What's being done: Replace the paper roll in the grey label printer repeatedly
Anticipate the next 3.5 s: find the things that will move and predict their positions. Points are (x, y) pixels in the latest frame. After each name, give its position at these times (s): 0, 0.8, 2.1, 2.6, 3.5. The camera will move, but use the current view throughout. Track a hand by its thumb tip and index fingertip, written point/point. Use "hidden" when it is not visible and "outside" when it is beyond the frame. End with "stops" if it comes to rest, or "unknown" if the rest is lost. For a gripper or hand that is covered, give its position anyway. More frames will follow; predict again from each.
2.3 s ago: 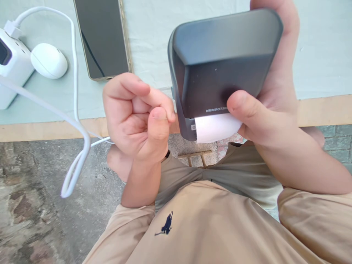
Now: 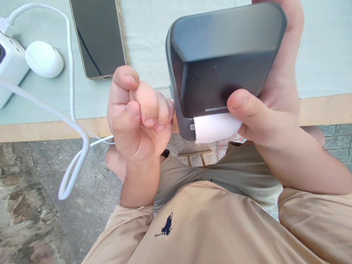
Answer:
left hand: (100, 107)/(131, 89) (49, 83)/(104, 50) (204, 162)/(227, 210) (217, 206)/(204, 243) (216, 207)/outside

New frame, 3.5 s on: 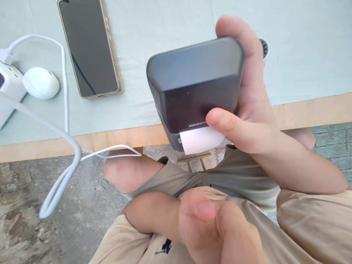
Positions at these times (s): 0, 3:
grey label printer: (194, 92) (200, 78)
white paper roll with narrow core: (201, 140) (206, 125)
left hand: (208, 218)/outside (149, 66)/(191, 40)
right hand: (205, 118)/(214, 26) (250, 70)/(234, 8)

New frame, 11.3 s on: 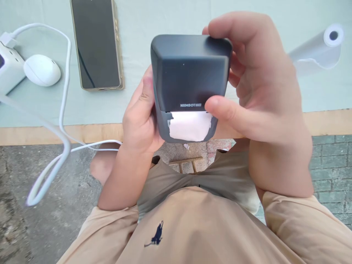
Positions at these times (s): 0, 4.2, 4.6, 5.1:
grey label printer: (190, 87) (199, 78) (191, 75) (192, 75)
white paper roll with wide black core: (189, 125) (245, 73) stops
left hand: (143, 74)/(175, 66) (180, 86)/(182, 47) (176, 93)/(170, 48) (181, 87)/(168, 48)

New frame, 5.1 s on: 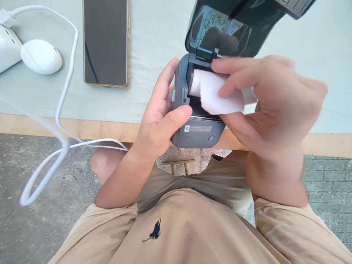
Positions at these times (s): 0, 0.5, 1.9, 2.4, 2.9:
grey label printer: (202, 88) (195, 74) (202, 80) (201, 90) (197, 102)
white paper roll with narrow core: (217, 90) (195, 100) (202, 112) (200, 124) (195, 148)
left hand: (193, 100)/(182, 58) (184, 113)/(178, 59) (186, 139)/(176, 59) (185, 141)/(172, 62) (198, 123)/(180, 70)
right hand: (226, 101)/(223, 95) (200, 125)/(199, 121) unknown

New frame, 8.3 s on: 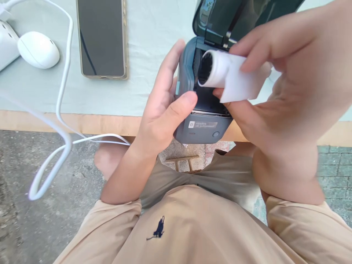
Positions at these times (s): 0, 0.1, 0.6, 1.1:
grey label printer: (206, 92) (207, 84) (208, 73) (210, 74)
white paper roll with wide black core: (231, 75) (219, 80) (208, 93) (207, 99)
left hand: (184, 98)/(186, 42) (181, 96)/(184, 42) (196, 104)/(180, 38) (200, 113)/(188, 38)
right hand: (226, 88)/(231, 76) (226, 88)/(222, 81) (219, 116)/(216, 99) unknown

